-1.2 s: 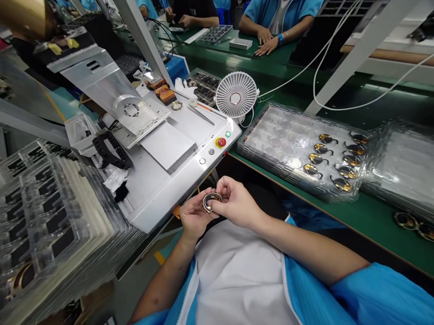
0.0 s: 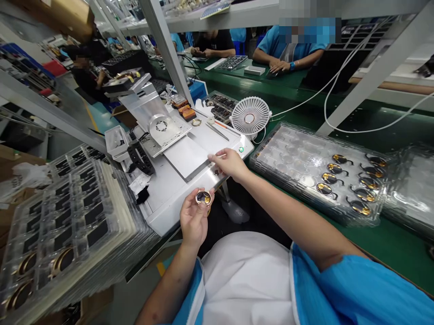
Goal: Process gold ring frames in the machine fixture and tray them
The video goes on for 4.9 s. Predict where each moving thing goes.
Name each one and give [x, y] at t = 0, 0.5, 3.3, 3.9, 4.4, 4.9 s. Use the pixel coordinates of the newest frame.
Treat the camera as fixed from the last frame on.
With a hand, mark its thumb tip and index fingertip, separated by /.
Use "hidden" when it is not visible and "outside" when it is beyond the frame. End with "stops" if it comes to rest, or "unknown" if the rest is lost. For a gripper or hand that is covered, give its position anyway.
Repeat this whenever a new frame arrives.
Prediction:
gold ring frame: [203, 198] [212, 198] hidden hidden hidden hidden
gold ring frame: hidden hidden [135, 91] [126, 83] [231, 117] [241, 167]
gold ring frame: [26, 265] [26, 265] [29, 241] [58, 95] [130, 86] [130, 67]
round black display with flex cable: [203, 197] [212, 198] hidden hidden hidden hidden
left hand: [205, 203]/[198, 191] [220, 207]/[200, 185] [51, 245]/[53, 240] [78, 110]/[89, 113] [157, 113]/[147, 92] [158, 185]/[152, 145]
right hand: [203, 158]/[214, 157] [213, 185]/[224, 188] [223, 149]/[231, 145] [123, 91]/[118, 73] [227, 124]/[228, 111] [238, 172]/[239, 150]

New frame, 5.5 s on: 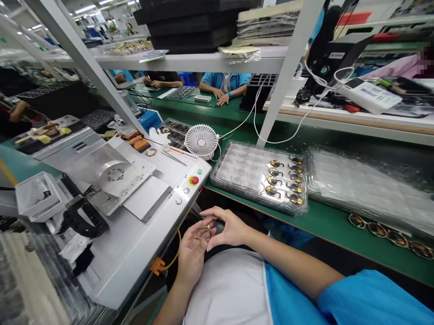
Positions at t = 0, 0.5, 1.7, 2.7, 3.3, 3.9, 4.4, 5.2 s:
gold ring frame: [204, 234] [204, 240] [197, 257] [199, 251] [205, 251] [191, 242] stops
round black display with flex cable: [275, 163] [275, 163] [194, 229] [178, 224] [191, 224] [190, 226] [184, 246] [187, 244]
left hand: [204, 241]/[202, 223] [207, 247]/[200, 226] [193, 271]/[195, 226] [209, 260]/[182, 227] [214, 265]/[201, 231] [199, 255]/[187, 233] [197, 259]/[182, 235] [197, 258]/[180, 237]
right hand: [207, 259]/[198, 218] [276, 167]/[275, 164] [202, 224]/[201, 228] [180, 224]/[183, 223] [190, 226]/[196, 222] [191, 226]/[201, 223] [187, 248]/[198, 235] [186, 247]/[196, 232]

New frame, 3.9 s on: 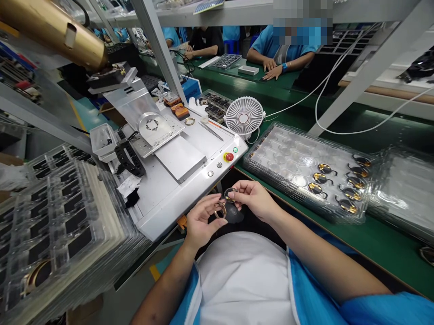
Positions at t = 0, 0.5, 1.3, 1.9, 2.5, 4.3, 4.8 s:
gold ring frame: [221, 209] [219, 211] [219, 211] [219, 211] [195, 201] hidden hidden
gold ring frame: [37, 275] [37, 275] [37, 275] [37, 275] [37, 275] [37, 275] [31, 283]
round black display with flex cable: [229, 194] [222, 210] [226, 208] [224, 207] [193, 204] hidden hidden
left hand: [226, 223]/[219, 200] [224, 226]/[214, 201] [224, 225]/[211, 202] [224, 220]/[211, 203] [201, 209]/[190, 192] [221, 210]/[218, 204] [75, 273]/[49, 263]
right hand: [226, 195]/[231, 196] [218, 213]/[227, 205] [217, 212]/[226, 202] [212, 211]/[225, 209] [197, 152]/[207, 155] unknown

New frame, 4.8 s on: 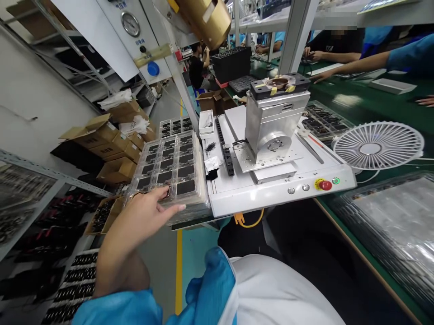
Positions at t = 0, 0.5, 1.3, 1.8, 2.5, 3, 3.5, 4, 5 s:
gold ring frame: [279, 82] [279, 82] [313, 58] [360, 171] [331, 209] [312, 234] [305, 233] [322, 247] [281, 231]
gold ring frame: [163, 191] [177, 178] [277, 77] [288, 80] [302, 70] hidden hidden hidden hidden
round black display with flex cable: outside outside outside outside outside outside outside outside [283, 197]
left hand: [183, 201]/[168, 185] [174, 187]/[175, 186] [275, 81]/[274, 85] [296, 113]/[282, 87] [274, 211]/[287, 192] [318, 237]/[311, 221] [312, 238]/[305, 221] [322, 251]/[323, 227] [286, 245]/[280, 202]

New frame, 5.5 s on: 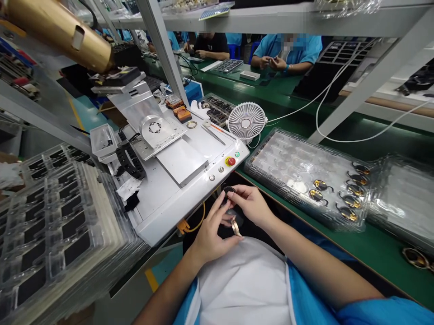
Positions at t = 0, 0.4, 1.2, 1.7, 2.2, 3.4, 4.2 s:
gold ring frame: [235, 227] [233, 224] [225, 216] [227, 219] [226, 216] [206, 204] [235, 200]
round black display with flex cable: [228, 191] [234, 195] [229, 215] [227, 218] [225, 216] [206, 203] [235, 200]
left hand: [239, 236]/[230, 200] [236, 233]/[235, 206] [228, 229]/[220, 205] [231, 231]/[220, 208] [229, 228]/[217, 206] [213, 213]/[194, 191] [228, 217]/[214, 195]
right hand: [225, 194]/[224, 196] [231, 204]/[232, 198] [225, 219]/[235, 212] [228, 221]/[234, 211] [221, 219]/[229, 211] [203, 185]/[216, 187] [236, 201]/[240, 200]

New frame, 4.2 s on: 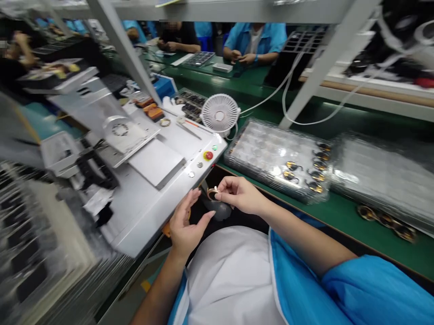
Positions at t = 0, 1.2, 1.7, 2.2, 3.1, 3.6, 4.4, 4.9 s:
gold ring frame: hidden [60, 90] [60, 90] [60, 90] [65, 47] [150, 139] [212, 207] [211, 206]
gold ring frame: outside outside outside outside [47, 77] [47, 74] [47, 74] hidden
left hand: [209, 213]/[191, 193] [170, 229]/[164, 216] outside outside [57, 90]/[70, 95] [91, 124]/[63, 82] [214, 213]/[210, 196] [212, 209]/[207, 197]

